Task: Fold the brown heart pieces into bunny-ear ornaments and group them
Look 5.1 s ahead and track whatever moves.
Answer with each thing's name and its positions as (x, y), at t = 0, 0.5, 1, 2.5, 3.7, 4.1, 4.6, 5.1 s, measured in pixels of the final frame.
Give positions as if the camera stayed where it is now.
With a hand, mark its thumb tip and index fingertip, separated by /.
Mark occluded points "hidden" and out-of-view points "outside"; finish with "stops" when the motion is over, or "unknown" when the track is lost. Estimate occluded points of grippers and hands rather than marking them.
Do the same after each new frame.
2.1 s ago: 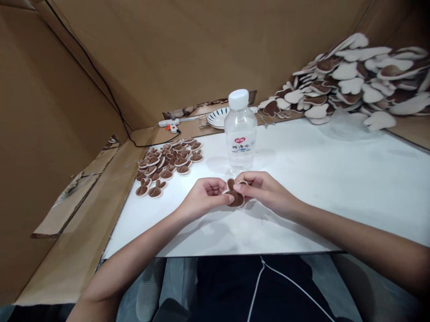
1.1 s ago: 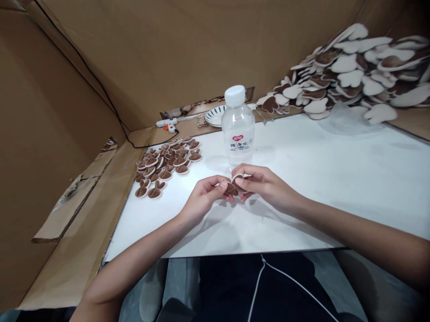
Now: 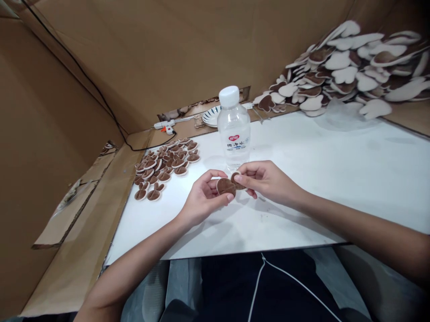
brown felt bunny-ear piece with white edge: (229, 186) (230, 186) (235, 190) (231, 187) (155, 166) (154, 165) hidden hidden
left hand: (236, 196)/(227, 179) (236, 199)/(224, 178) (232, 189)/(229, 193) (228, 194)/(225, 175) (156, 167)/(155, 162) (152, 162)/(151, 158) (159, 166)/(164, 163) (166, 175)/(165, 176)
right hand: (234, 180)/(236, 185) (235, 183)/(238, 187) (235, 177)/(236, 186) (234, 181)/(236, 184) (239, 164)/(242, 179) stops

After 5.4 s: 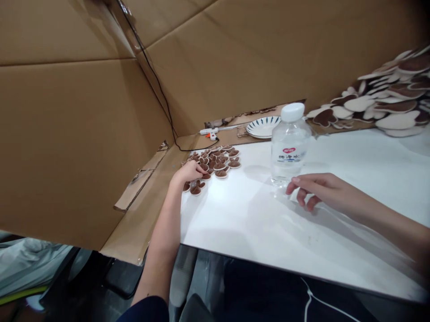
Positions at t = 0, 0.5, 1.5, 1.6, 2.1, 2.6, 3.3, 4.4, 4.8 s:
brown felt bunny-ear piece with white edge: hidden hidden (207, 168) (209, 167) (227, 163) (260, 199) (264, 202) (268, 203) (275, 200)
left hand: (199, 177)/(207, 176) (197, 168)/(202, 167) (205, 167)/(204, 163) (208, 170)/(207, 164) (230, 167)/(230, 157) (265, 200)/(265, 186) (270, 201)/(266, 189) (270, 194)/(267, 200) (271, 201)/(267, 191)
right hand: (290, 178)/(289, 194) (294, 174)/(292, 192) (295, 173)/(293, 191) (295, 174)/(294, 191) (276, 189)/(277, 201) (269, 198)/(268, 205) (269, 198)/(271, 203) (274, 197)/(269, 198) (275, 186)/(272, 197)

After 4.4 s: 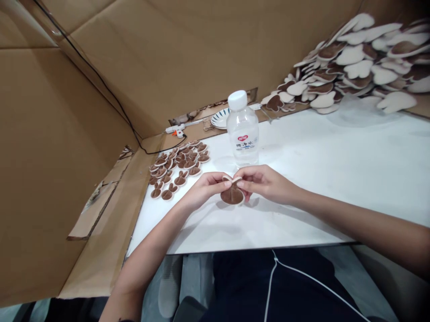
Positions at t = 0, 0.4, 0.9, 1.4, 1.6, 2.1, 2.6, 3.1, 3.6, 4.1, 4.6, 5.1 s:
brown felt bunny-ear piece with white edge: (232, 192) (239, 188) (235, 187) (199, 165) (173, 166) (170, 166) hidden hidden hidden hidden hidden hidden
left hand: (233, 184)/(232, 190) (235, 190)/(232, 180) (232, 179)/(229, 182) (196, 159)/(197, 159) (174, 158)/(172, 157) (171, 159)/(168, 157) (172, 163)/(171, 159) (172, 162)/(172, 157) (208, 171)/(210, 168) (214, 174)/(217, 174) (221, 178)/(225, 180) (232, 182)/(236, 180)
right hand: (236, 186)/(234, 187) (236, 175)/(237, 185) (234, 192)/(237, 193) (235, 181)/(235, 183) (238, 176)/(238, 182) (243, 167)/(244, 175) (248, 163)/(249, 171) (265, 148)/(265, 149) (247, 166)/(250, 147) (278, 130)/(276, 121) (303, 113)/(307, 106) (279, 161)/(270, 159)

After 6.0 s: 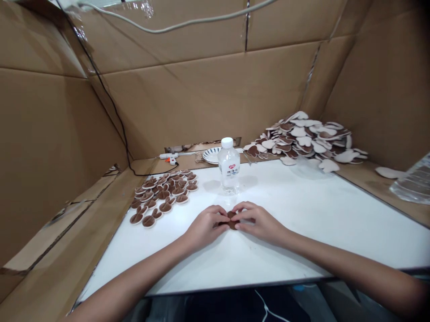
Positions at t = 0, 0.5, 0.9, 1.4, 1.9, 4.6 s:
right hand: (236, 226)/(230, 225) (238, 226)/(234, 227) (238, 226)/(234, 227) (239, 223)/(236, 227) (239, 222)/(233, 223) (249, 232)/(244, 228)

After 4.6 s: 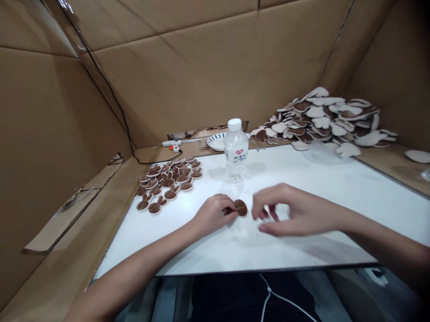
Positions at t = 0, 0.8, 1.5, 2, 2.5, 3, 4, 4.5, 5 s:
left hand: (235, 212)/(237, 214) (236, 213)/(236, 216) (235, 214)/(236, 215) (238, 215)/(234, 216) (236, 213)/(232, 217) (237, 213)/(236, 217) (231, 214)/(232, 216) (232, 214)/(230, 216) (234, 214)/(227, 216)
right hand: (257, 220)/(252, 216) (243, 214)/(240, 214) (243, 215)/(242, 213) (245, 214)/(244, 217) (247, 210)/(247, 214) (240, 213)/(236, 212) (240, 212)/(235, 211) stops

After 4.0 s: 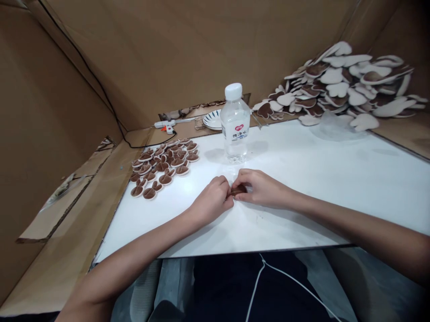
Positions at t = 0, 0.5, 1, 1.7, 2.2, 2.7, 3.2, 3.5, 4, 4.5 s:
left hand: (229, 197)/(230, 199) (231, 197)/(228, 199) (232, 197)/(225, 199) (231, 195)/(234, 195) (231, 202)/(234, 194) (227, 199)/(231, 199) (226, 199)/(231, 198) (227, 201)/(230, 195) (228, 201)/(234, 189) (226, 199)/(233, 197)

